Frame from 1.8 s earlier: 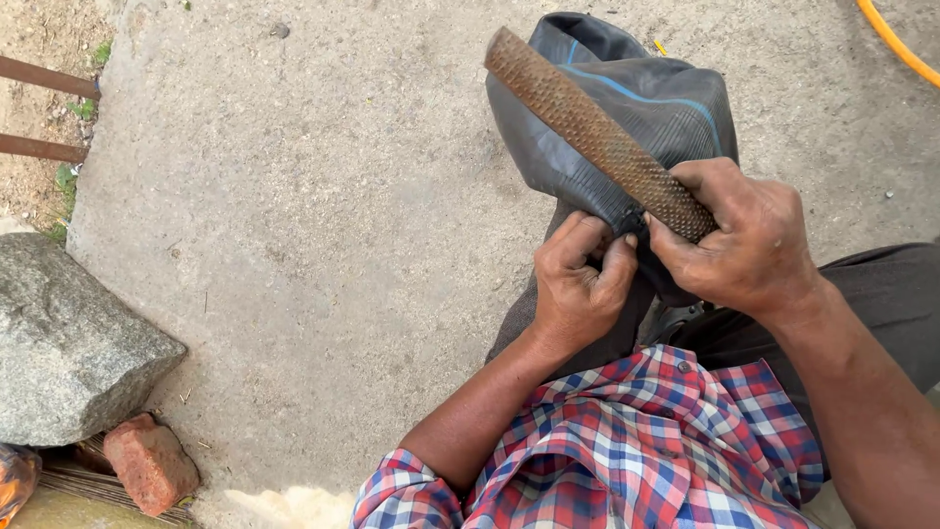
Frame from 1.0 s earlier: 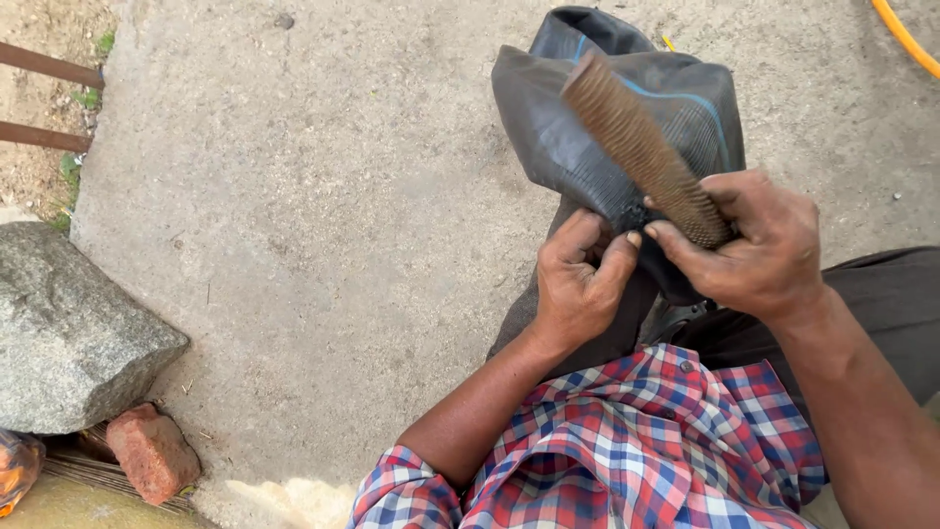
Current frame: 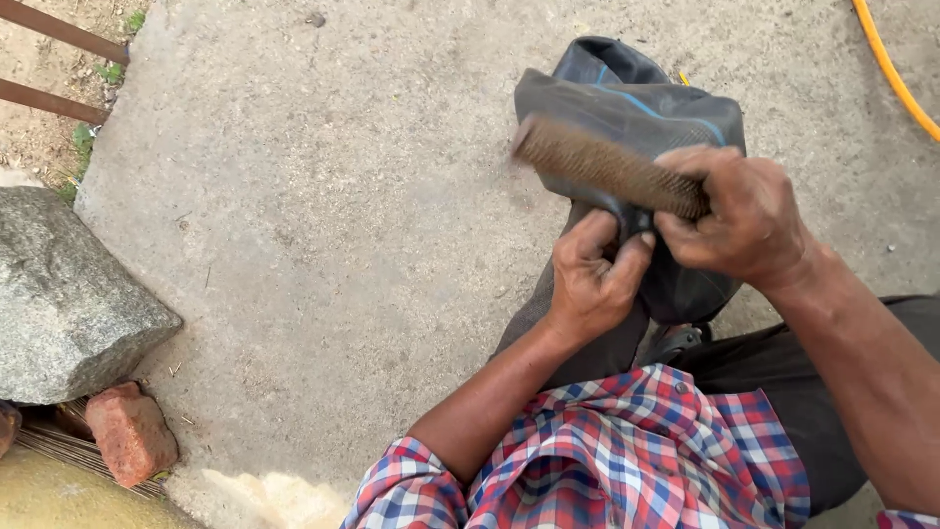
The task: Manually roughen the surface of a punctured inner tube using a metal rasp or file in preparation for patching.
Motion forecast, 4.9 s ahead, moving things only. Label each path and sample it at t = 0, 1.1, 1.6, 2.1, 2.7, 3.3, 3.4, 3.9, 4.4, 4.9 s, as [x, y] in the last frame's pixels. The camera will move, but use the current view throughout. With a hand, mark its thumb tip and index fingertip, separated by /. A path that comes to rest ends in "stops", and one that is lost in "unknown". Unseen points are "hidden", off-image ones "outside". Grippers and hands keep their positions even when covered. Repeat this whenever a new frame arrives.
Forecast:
rusty metal rasp: [639, 179] [630, 163] [709, 277] [878, 187] [622, 166] [760, 182] [773, 187] [908, 164] [621, 212] [733, 166]
black inner tube with blue stripe: [639, 140] [645, 140] [648, 148] [649, 145] [645, 137] [644, 147] [649, 146] [655, 149] [646, 137] [639, 148]
left hand: [645, 239]/[622, 254] [635, 194]/[642, 226] [630, 185]/[632, 209] [610, 193]/[621, 220] [624, 194]/[627, 218] [656, 210]/[630, 257] [652, 199]/[630, 245] [633, 222]/[636, 247] [633, 229]/[645, 236] [641, 220]/[639, 247]
right hand: [663, 190]/[681, 160] [657, 222]/[682, 194] [667, 351]/[695, 336] [742, 225]/[775, 206] [651, 219]/[672, 198] [688, 272]/[698, 264] [692, 294]/[700, 284] [810, 242]/[837, 231] [663, 244]/[682, 213] [708, 232]/[729, 218]

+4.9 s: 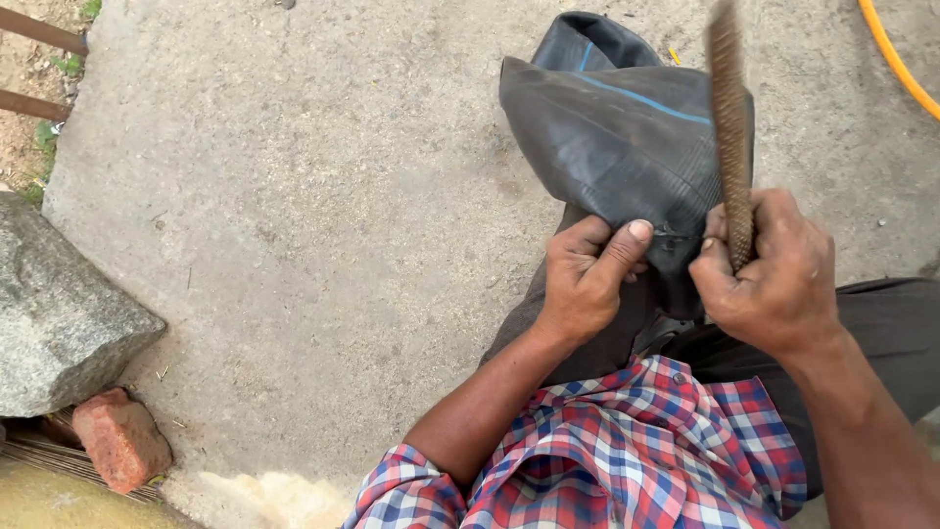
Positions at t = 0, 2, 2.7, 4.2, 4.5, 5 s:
rusty metal rasp: [733, 169] hidden [753, 256] [718, 244] [715, 243] [707, 244]
left hand: [637, 227]/[635, 254] [609, 225]/[617, 234] [621, 256]/[612, 204] [631, 259]/[621, 232] [585, 192]/[599, 206] [615, 216]/[611, 198]
right hand: [707, 238]/[729, 224] [874, 226]/[888, 237] [715, 264]/[723, 261] [710, 273]/[714, 240] [709, 275]/[712, 242] [702, 274]/[704, 240]

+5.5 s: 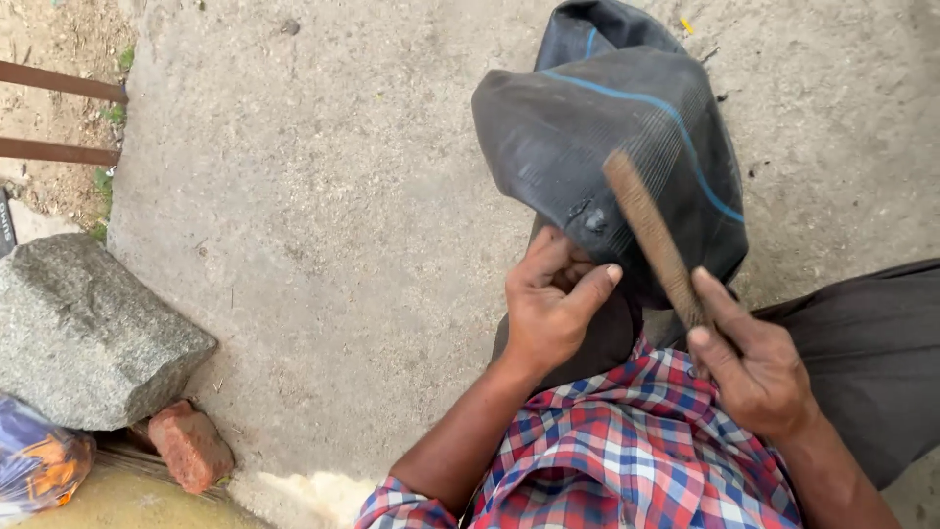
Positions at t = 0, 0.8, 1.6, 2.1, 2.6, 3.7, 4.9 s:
rusty metal rasp: [668, 269] [607, 207] [685, 280] [669, 275] [684, 265] [640, 294] [586, 233]
black inner tube with blue stripe: [614, 147] [631, 154] [612, 145] [593, 155] [601, 160] [602, 171] [607, 157]
left hand: [617, 271]/[615, 247] [614, 280]/[613, 276] [610, 273]/[608, 267] [597, 279]/[594, 272] [598, 277]/[590, 277] [601, 283]/[603, 266] [611, 281]/[609, 268]
right hand: [705, 338]/[708, 278] [647, 276]/[647, 217] [708, 340]/[718, 291] [694, 329]/[701, 274] [693, 324]/[700, 272] [674, 326]/[674, 274] [621, 260]/[635, 223]

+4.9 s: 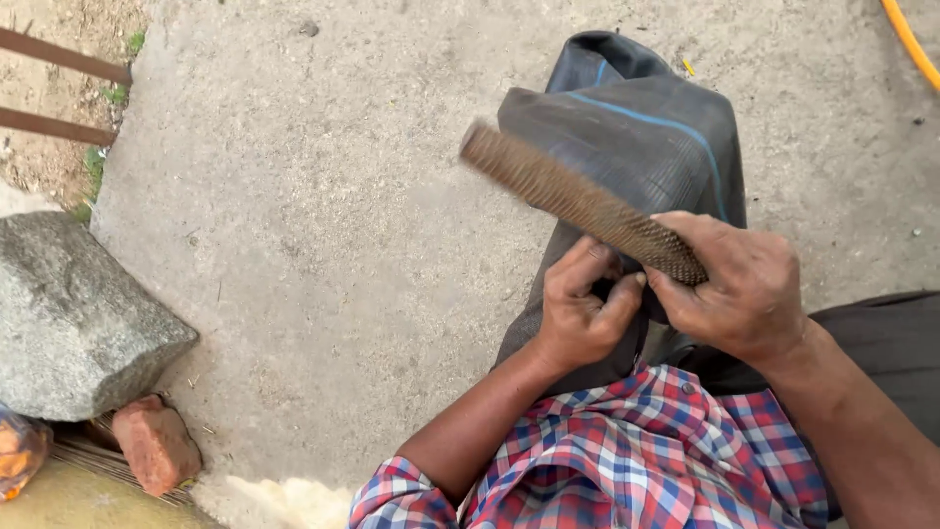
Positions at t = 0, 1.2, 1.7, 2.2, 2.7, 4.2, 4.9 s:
rusty metal rasp: [617, 225] [585, 276] [832, 150] [589, 254] [877, 71] hidden [878, 215]
black inner tube with blue stripe: [639, 154] [628, 147] [630, 177] [623, 155] [622, 172] [637, 172] [628, 195]
left hand: [633, 276]/[632, 263] [630, 275]/[628, 271] [629, 280]/[626, 264] [633, 279]/[632, 267] [625, 281]/[616, 274] [596, 265]/[602, 263] [557, 221]/[551, 201]
right hand: [648, 254]/[669, 216] [628, 260]/[632, 236] [753, 186]/[785, 167] [643, 258]/[648, 228] [801, 112]/[823, 90] unknown

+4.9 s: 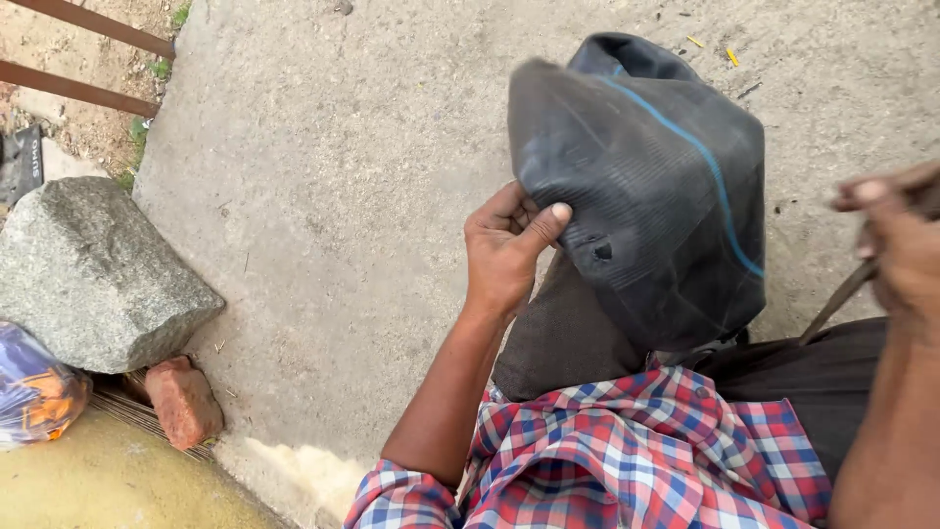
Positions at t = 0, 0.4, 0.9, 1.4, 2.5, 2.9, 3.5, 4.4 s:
rusty metal rasp: [903, 228] [827, 160] [937, 224] [869, 150] [860, 129] [846, 109] [814, 97] [791, 102]
black inner tube with blue stripe: [643, 188] [647, 186] [686, 205] [663, 207] [650, 189] [648, 191] [653, 171] [645, 170]
left hand: [569, 209]/[565, 189] [563, 221]/[561, 168] [574, 174]/[563, 142] [552, 148]/[584, 150] [543, 210]/[581, 199] [574, 219]/[614, 240] [585, 199]/[649, 201] [613, 197]/[656, 200]
right hand: [870, 180]/[872, 193] [751, 200]/[774, 202] [848, 226]/[888, 228] [776, 201]/[805, 189] [779, 175]/[801, 167] [766, 133]/[795, 129] [755, 121]/[772, 113] [748, 131]/[755, 125]

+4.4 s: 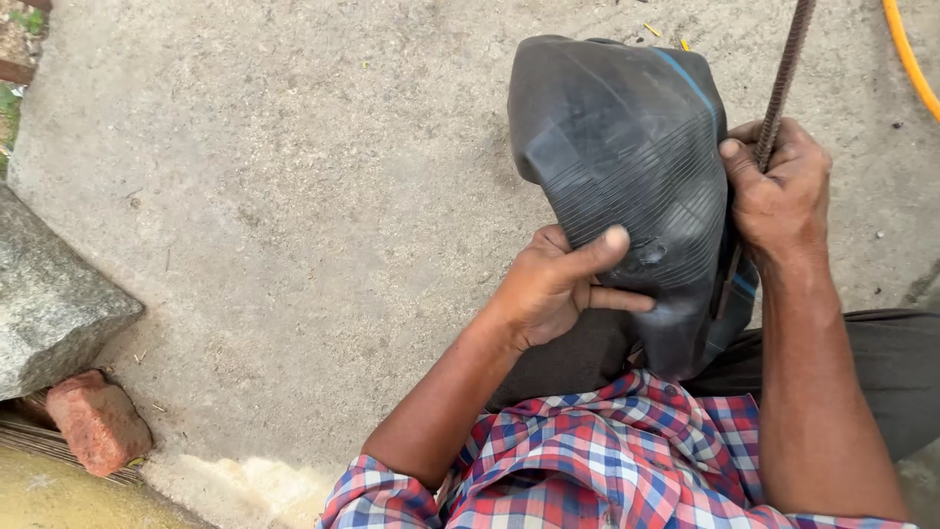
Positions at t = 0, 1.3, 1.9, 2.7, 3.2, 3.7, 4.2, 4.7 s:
rusty metal rasp: [773, 121] [772, 239] [712, 261] [734, 286] [741, 273] [728, 271] [738, 277] [731, 290]
black inner tube with blue stripe: [632, 184] [643, 199] [658, 193] [644, 196] [640, 186] [628, 178] [650, 200] [640, 204]
left hand: [609, 218]/[645, 218] [595, 249]/[626, 268] [624, 262]/[615, 218] [578, 298]/[563, 256] [676, 486]/[695, 452] [713, 448]/[748, 392] [606, 291]/[616, 269] [639, 252]/[617, 257]
right hand: [729, 147]/[735, 141] [698, 312]/[726, 294] [667, 314]/[686, 302] [698, 322]/[698, 310] [714, 308]/[720, 277] [709, 312]/[707, 283] [715, 311]/[712, 282] [710, 316]/[706, 289]

